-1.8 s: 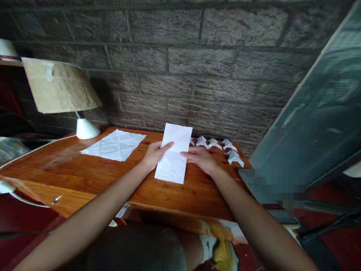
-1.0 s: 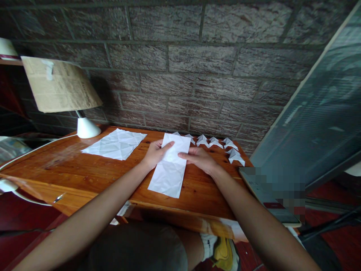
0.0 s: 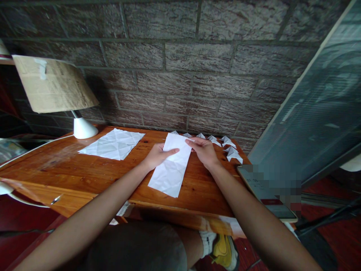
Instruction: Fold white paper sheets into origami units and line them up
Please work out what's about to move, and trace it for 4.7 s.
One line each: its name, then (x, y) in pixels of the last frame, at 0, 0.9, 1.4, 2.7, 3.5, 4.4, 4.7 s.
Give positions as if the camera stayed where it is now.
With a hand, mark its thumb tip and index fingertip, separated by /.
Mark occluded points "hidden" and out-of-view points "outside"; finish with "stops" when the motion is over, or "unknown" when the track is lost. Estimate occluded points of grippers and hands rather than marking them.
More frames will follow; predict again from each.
folded white paper sheet: (172, 163) (173, 156) (174, 152) (180, 127) (170, 132) (177, 139) (178, 143)
left hand: (179, 151)/(179, 150) (177, 147)/(174, 149) (175, 146)/(176, 149) (173, 138)/(179, 131) (166, 129)/(169, 127) (162, 133)/(160, 138) (162, 135)/(159, 132)
right hand: (186, 140)/(185, 139) (177, 155)/(176, 153) (179, 157)/(178, 155) (177, 145)/(179, 141) (179, 145)/(180, 143) (188, 141)/(191, 148) (191, 144)/(193, 150)

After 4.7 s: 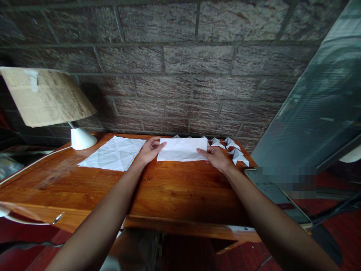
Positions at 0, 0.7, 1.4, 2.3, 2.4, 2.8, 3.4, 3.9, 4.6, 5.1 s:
folded white paper sheet: (182, 149) (182, 167) (175, 168) (182, 176) (181, 177) (175, 180) stops
left hand: (166, 142)/(162, 138) (185, 169)/(181, 157) (166, 168)/(163, 157) unknown
right hand: (197, 150)/(198, 155) (195, 161)/(196, 148) (189, 168)/(193, 158) (191, 170)/(189, 160) (190, 169)/(189, 165) (195, 174)/(183, 171) (193, 182)/(182, 176) (192, 186)/(182, 181) (186, 168)/(185, 164) (185, 169)/(180, 167)

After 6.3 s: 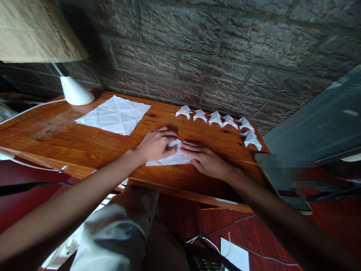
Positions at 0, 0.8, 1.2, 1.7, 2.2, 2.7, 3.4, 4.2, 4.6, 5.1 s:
folded white paper sheet: (175, 156) (174, 156) (174, 156) (174, 156) (175, 157) (174, 157) (176, 155) (177, 157) (185, 157) (186, 156)
left hand: (176, 147)/(177, 140) (175, 147)/(181, 143) (176, 147)/(181, 143) (176, 148)/(181, 145) (176, 149)/(181, 145) (176, 149)/(181, 146) (174, 153)/(182, 146) (173, 157)/(186, 150) (176, 159)/(186, 152) (179, 161)/(189, 154)
right hand: (192, 156)/(178, 149) (190, 160)/(177, 148) (188, 162)/(177, 149) (188, 162)/(177, 150) (189, 162)/(177, 150) (188, 162)/(177, 151) (187, 168)/(179, 161) (191, 174)/(183, 170) (214, 150)/(209, 151) (206, 155)/(205, 158)

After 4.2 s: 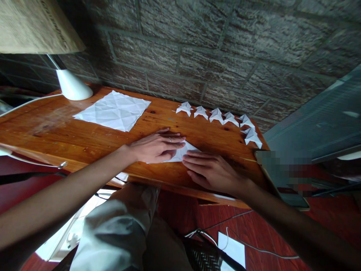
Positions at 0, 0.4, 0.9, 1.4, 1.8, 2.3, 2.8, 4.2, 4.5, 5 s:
folded white paper sheet: (178, 154) (186, 153) (187, 153) (188, 153) (188, 153) (185, 155) (188, 154) (184, 150) (188, 155) (185, 156)
left hand: (174, 153)/(188, 147) (178, 155)/(188, 149) (180, 158)/(190, 151) (180, 160)/(191, 152) unknown
right hand: (192, 171)/(184, 167) (216, 147)/(211, 148) (208, 152)/(206, 156) (211, 155)/(206, 155) (212, 153)/(205, 149) (184, 170)/(188, 151) (212, 160)/(209, 150) (202, 117)/(197, 115) (203, 116)/(199, 114) (205, 117)/(200, 115)

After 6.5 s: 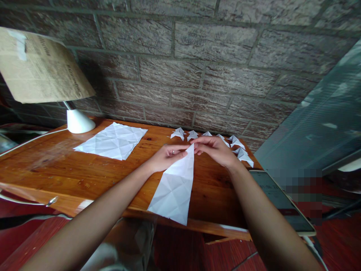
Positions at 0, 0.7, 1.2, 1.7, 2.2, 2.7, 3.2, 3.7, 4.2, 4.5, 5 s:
folded white paper sheet: (176, 187) (175, 189) (177, 192) (184, 197) (181, 196) (181, 196) (180, 194) (179, 194) (180, 195) (187, 188) (191, 187)
left hand: (188, 155)/(192, 148) (188, 156)/(192, 151) (190, 151)/(191, 158) (190, 153)/(189, 162) (189, 151)/(189, 158) (189, 151)/(190, 158) (188, 151)/(189, 157) (189, 151)/(189, 156) (188, 151)/(187, 155) (185, 146)/(186, 148) (183, 146)/(184, 142)
right hand: (195, 147)/(190, 144) (194, 149)/(191, 148) (190, 151)/(188, 151) (189, 152)/(188, 153) (189, 148)/(187, 151) (189, 149)/(187, 151) (189, 148)/(187, 149) (188, 150)/(186, 149) (188, 149)/(186, 149) (185, 152)/(185, 148) (184, 151)/(183, 149)

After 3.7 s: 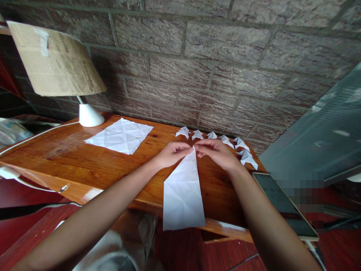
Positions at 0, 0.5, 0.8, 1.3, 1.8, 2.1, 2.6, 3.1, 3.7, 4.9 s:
folded white paper sheet: (183, 190) (184, 191) (191, 185) (195, 184) (199, 183) (197, 184) (199, 181) (199, 180) (194, 173) (188, 182)
left hand: (195, 149)/(194, 155) (193, 149)/(192, 154) (191, 145)/(191, 147) (189, 145)/(190, 141) (189, 145)/(187, 143) (188, 142)/(186, 141) (187, 142)/(187, 141) (187, 143)/(186, 140) (182, 136)/(181, 137) (188, 145)/(190, 144)
right hand: (194, 148)/(192, 148) (194, 148)/(192, 148) (191, 150)/(191, 147) (190, 150)/(189, 147) (188, 150)/(188, 146) (187, 151)/(189, 147) (187, 149)/(189, 148) (187, 150)/(186, 147) (188, 154)/(187, 155) (193, 144)/(190, 145)

